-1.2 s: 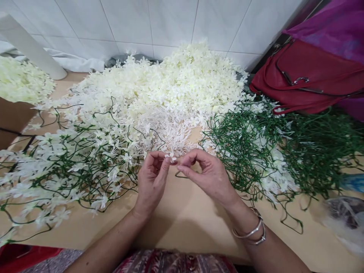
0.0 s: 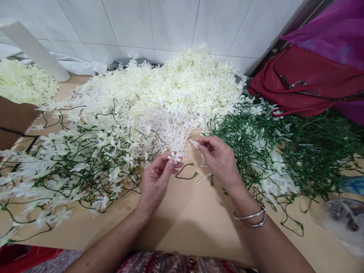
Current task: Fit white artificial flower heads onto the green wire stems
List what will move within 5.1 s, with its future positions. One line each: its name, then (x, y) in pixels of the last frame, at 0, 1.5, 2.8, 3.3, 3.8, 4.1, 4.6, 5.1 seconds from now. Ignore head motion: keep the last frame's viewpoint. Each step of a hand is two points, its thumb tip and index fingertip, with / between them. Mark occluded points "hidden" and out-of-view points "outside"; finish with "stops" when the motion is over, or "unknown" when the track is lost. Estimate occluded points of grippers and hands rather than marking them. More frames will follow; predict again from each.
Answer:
white flower head: (175, 158) (176, 157) (182, 159) (208, 143) (202, 143) (201, 148) (189, 155) (184, 157)
green wire stem: (188, 177) (188, 177) (188, 177) (188, 177) (200, 177) (191, 176) (190, 174) (182, 173)
thin white stamen piece: (195, 143) (180, 156) hidden hidden hidden hidden hidden hidden
left hand: (176, 159)/(175, 155) (179, 161)/(178, 156) (178, 171)/(181, 167) (184, 171)/(189, 166) (190, 163)/(192, 164) (184, 158)/(184, 160) (184, 158)/(185, 160) (181, 158)/(181, 160)
right hand: (200, 145)/(196, 144) (183, 157)/(181, 160) (186, 158)/(183, 163) (207, 141)/(208, 140) (203, 143)/(205, 143) (201, 149)/(199, 148) (190, 155)/(190, 155) (184, 158)/(187, 158)

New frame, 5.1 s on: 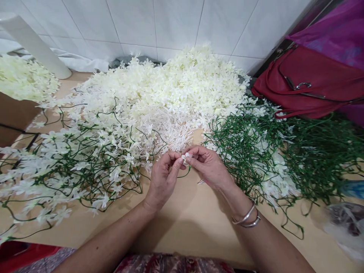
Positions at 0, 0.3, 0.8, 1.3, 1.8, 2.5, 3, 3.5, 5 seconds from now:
white flower head: (185, 158) (186, 156) (189, 155) (189, 158) (187, 157) hidden hidden (191, 168) (191, 168)
green wire stem: (184, 174) (185, 174) (187, 171) (186, 170) (184, 170) (186, 174) (191, 190) stops
white flower head: hidden hidden hidden hidden hidden hidden hidden (191, 136) (198, 146)
left hand: (183, 158)/(182, 161) (184, 157)/(182, 159) (184, 157)/(183, 160) (184, 158)/(184, 160) (182, 156)/(183, 160) (184, 167)/(186, 168) (184, 164)/(188, 161) (194, 138)/(198, 130) (205, 148)/(197, 149)
right hand: (186, 159)/(188, 159) (185, 158)/(188, 158) (190, 156)/(190, 153) (187, 156)/(189, 157) (184, 156)/(186, 157) (210, 136)/(206, 135) (196, 140)/(190, 141) (215, 139)/(211, 142) (203, 148)/(202, 148)

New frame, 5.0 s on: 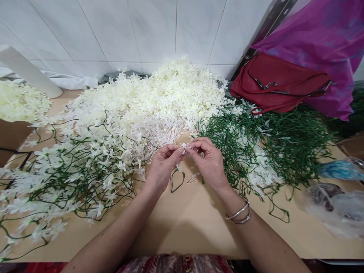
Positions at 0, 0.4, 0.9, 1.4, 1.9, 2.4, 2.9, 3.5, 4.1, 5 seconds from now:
white flower head: (179, 168) (179, 168) (179, 168) (180, 167) (182, 166) (183, 165) (185, 170) (181, 171) (184, 173) (185, 175)
green wire stem: (176, 187) (176, 187) (176, 187) (176, 187) (181, 174) (175, 170) (175, 176) (170, 176) (174, 177) (175, 178)
white flower head: (183, 147) (183, 145) (186, 145) (188, 149) (200, 141) (191, 149) (182, 159) (176, 163) (180, 164) (179, 165)
left hand: (187, 148)/(182, 150) (187, 149)/(184, 151) (188, 149)/(184, 151) (190, 152)/(187, 152) (181, 179)/(180, 180) (174, 158)/(173, 158) (177, 161)/(175, 164) (174, 161)/(173, 166) (175, 163)/(176, 167) (175, 165)/(176, 169)
right hand: (188, 148)/(187, 148) (187, 149)/(186, 151) (189, 147)/(188, 150) (190, 149)/(191, 150) (202, 141)/(208, 145) (191, 149)/(200, 148) (180, 160)/(189, 158) (174, 163)/(183, 162) (178, 163)/(179, 160) (176, 163)/(179, 164)

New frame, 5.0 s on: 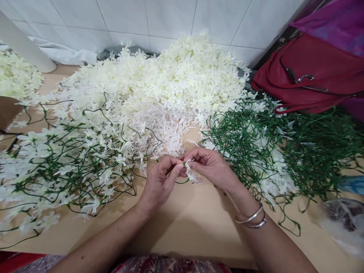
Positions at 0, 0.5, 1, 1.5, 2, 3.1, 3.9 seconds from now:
thin white stamen piece: hidden hidden (196, 147) (193, 149) (198, 146) (203, 149) (199, 147)
left hand: (182, 165)/(183, 169) (184, 163)/(182, 168) (90, 150)/(51, 123) (158, 147)/(159, 148) (153, 140)/(157, 134) (166, 159)/(164, 151) (93, 132)/(82, 111)
right hand: (185, 163)/(186, 164) (187, 160)/(187, 156) (197, 148)/(194, 146) (197, 147)/(192, 152) (204, 145)/(198, 148) (205, 146)/(202, 147) (201, 147)/(199, 147)

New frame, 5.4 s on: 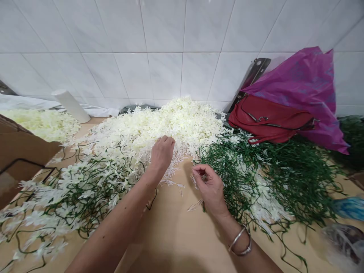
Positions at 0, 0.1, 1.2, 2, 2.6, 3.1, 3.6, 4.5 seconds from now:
white flower head: hidden hidden hidden (171, 174) (172, 174) (179, 177) (178, 177) (181, 175)
thin white stamen piece: (193, 176) (194, 175) (193, 176) (188, 174) (189, 172) (183, 176) hidden hidden
left hand: (172, 142)/(176, 144) (173, 150)/(176, 150) (177, 182)/(176, 167) (172, 178)/(169, 172) (171, 178)/(173, 180) (176, 183)/(176, 181) (177, 179)/(174, 175) (183, 180)/(180, 177)
right hand: (194, 170)/(193, 171) (194, 170)/(193, 170) (194, 170)/(193, 171) (189, 174)/(189, 174) (189, 172)/(192, 171) (183, 179)/(184, 178) stops

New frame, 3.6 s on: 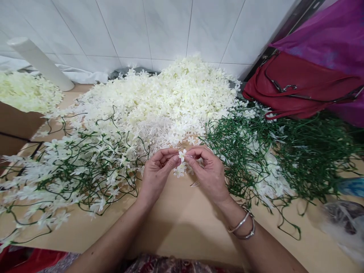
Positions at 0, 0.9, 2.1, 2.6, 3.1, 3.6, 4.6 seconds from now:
white flower head: (182, 155) (186, 153) (188, 154) (210, 143) (223, 138) (216, 140) (192, 158)
green wire stem: hidden hidden hidden hidden (199, 147) (189, 147) (178, 159)
left hand: (181, 157)/(177, 152) (188, 159)/(184, 154) (180, 161)/(182, 159) (175, 157)/(177, 151) (197, 149)/(195, 149) (187, 142)/(182, 141) (177, 160)/(179, 163)
right hand: (187, 156)/(187, 158) (191, 156)/(189, 157) (191, 155)/(191, 156) (212, 146)/(214, 146) (221, 139)/(225, 140) (215, 141)/(218, 142) (189, 159)/(193, 159)

